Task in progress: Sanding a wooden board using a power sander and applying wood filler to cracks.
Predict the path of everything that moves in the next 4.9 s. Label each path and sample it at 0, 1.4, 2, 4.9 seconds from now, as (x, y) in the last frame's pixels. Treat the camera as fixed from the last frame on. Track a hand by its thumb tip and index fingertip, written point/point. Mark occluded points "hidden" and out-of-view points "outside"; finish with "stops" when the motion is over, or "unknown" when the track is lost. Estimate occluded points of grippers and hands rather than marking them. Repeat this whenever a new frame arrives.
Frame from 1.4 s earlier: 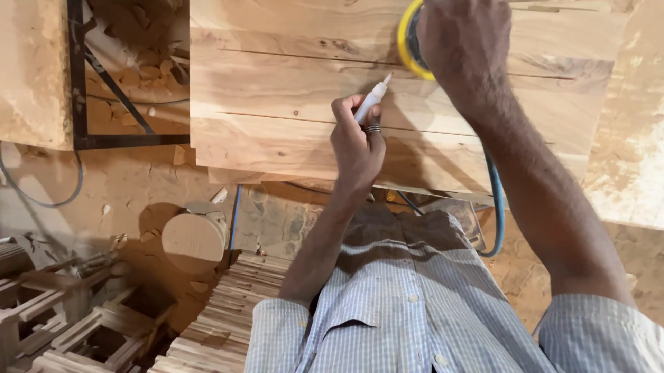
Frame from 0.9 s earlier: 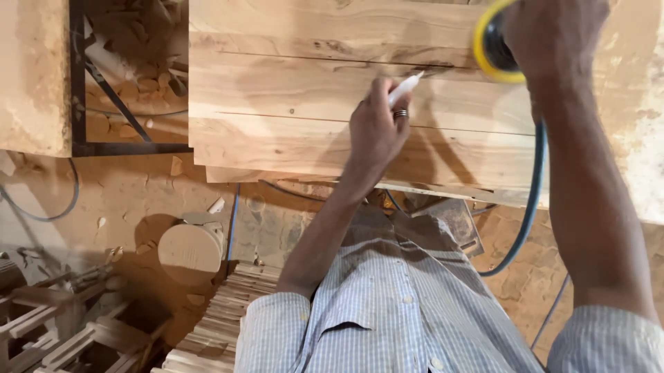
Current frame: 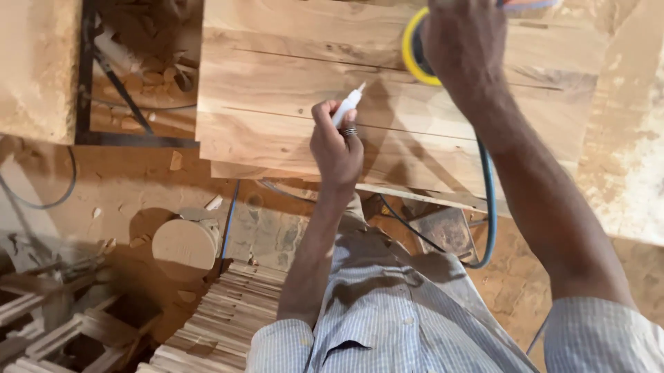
power sander with yellow pad: (433, 46) (465, 22) (515, 35) (398, 65)
small white glue bottle: (348, 106) (367, 77) (397, 61) (313, 140)
left hand: (349, 107)/(339, 102) (377, 79)/(361, 78) (404, 66)/(390, 54) (318, 147)/(309, 141)
right hand: (441, 7)/outside outside outside (393, 39)/(395, 47)

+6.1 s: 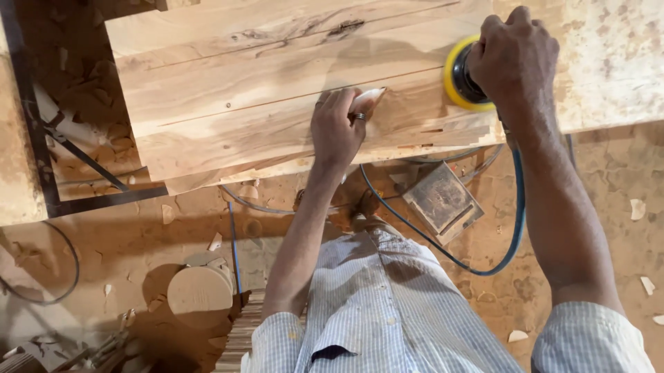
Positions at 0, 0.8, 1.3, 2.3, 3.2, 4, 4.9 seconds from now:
power sander with yellow pad: (475, 73) (440, 97) (481, 112) (506, 52) (460, 89) (600, 254) outside
small white glue bottle: (366, 100) (299, 59) outside outside outside stops
wooden board with dark knot and cracks: (311, 81) (311, 81) (311, 81) (311, 81) (357, 102) hidden (293, 67)
left hand: (373, 99)/(360, 94) (295, 64)/(300, 65) outside (440, 8)/outside (334, 11)/(329, 19) unknown
right hand: (482, 42)/(492, 37) (442, 72)/(445, 71) (478, 94)/(490, 89) (511, 26)/(520, 28) (449, 79)/(469, 63) (598, 268)/(606, 267) outside

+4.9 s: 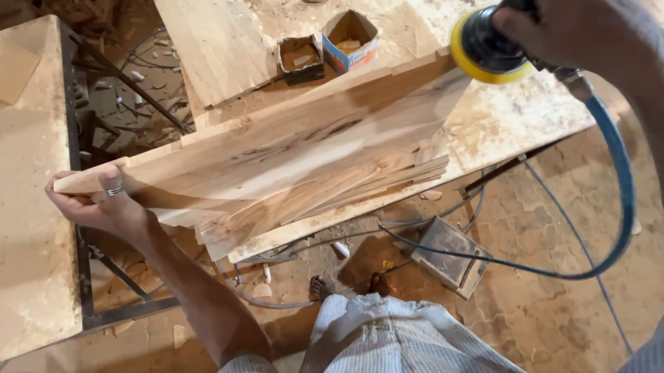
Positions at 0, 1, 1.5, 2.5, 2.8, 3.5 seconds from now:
power sander with yellow pad: (500, 41) (563, 82) (462, 111) (184, 190) (308, 129) (364, 87)
wooden board with dark knot and cracks: (280, 145) (307, 171) (293, 146) (278, 179) (271, 163) (306, 153)
left hand: (103, 164)/(78, 175) (79, 230)/(107, 207) (66, 200)/(102, 197) (63, 245)/(106, 219) (49, 249)/(100, 223) (72, 242)/(110, 213)
right hand: (503, 23)/(529, 10) (540, 63)/(535, 41) unknown

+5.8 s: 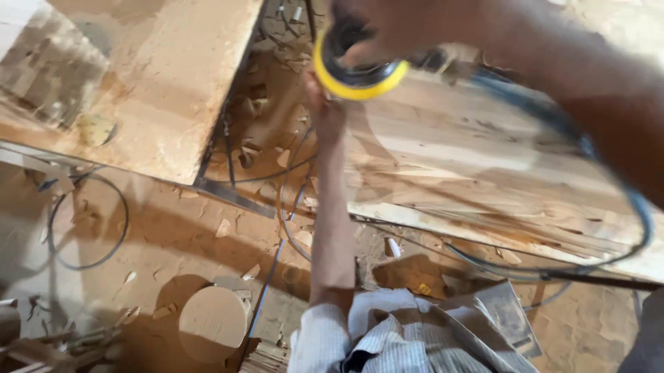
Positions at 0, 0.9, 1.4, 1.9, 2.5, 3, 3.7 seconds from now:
power sander with yellow pad: (361, 57) outside outside outside outside (657, 335) outside
wooden board with dark knot and cracks: (488, 140) (550, 174) (596, 172) (628, 177) (635, 184) (637, 187) (663, 186)
left hand: (326, 80)/(321, 64) (593, 159)/(536, 128) (628, 199)/(589, 151) outside/(636, 172) outside/(651, 179) outside/(655, 188) outside/(656, 193)
right hand: (333, 63)/(334, 26) outside outside outside outside outside outside

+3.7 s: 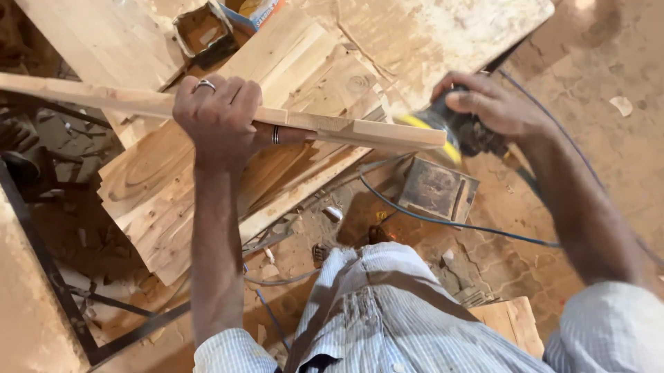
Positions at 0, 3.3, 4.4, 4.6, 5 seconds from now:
power sander with yellow pad: (454, 126) (484, 171) (380, 173) (378, 163) (376, 150)
wooden board with dark knot and cracks: (228, 114) hidden (171, 142) (169, 144) (162, 135)
right hand: (449, 104)/(436, 105) (500, 172)/(515, 170) (378, 181)/(399, 159) (376, 177)/(402, 145) (375, 164)/(394, 129)

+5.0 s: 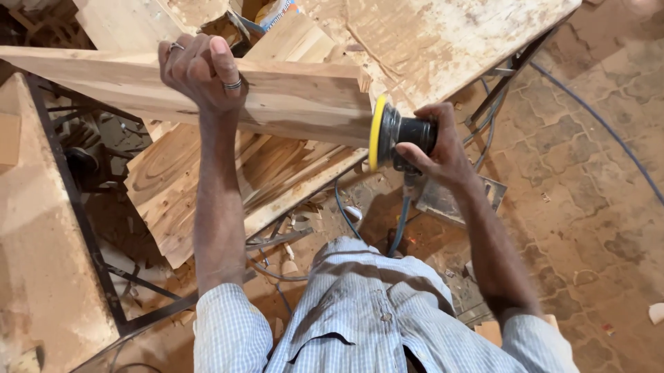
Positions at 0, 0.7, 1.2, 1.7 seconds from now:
power sander with yellow pad: (399, 134) (401, 138) (420, 109) (401, 170)
wooden board with dark knot and cracks: (202, 93) (203, 99) (219, 104) (232, 111)
left hand: (211, 43)/(215, 63) (215, 50)/(220, 77) (227, 55)/(238, 69) (234, 56)/(233, 71)
right hand: (397, 147)/(421, 114) (398, 149)/(422, 121) (432, 102)/(441, 82) (400, 162)/(412, 151)

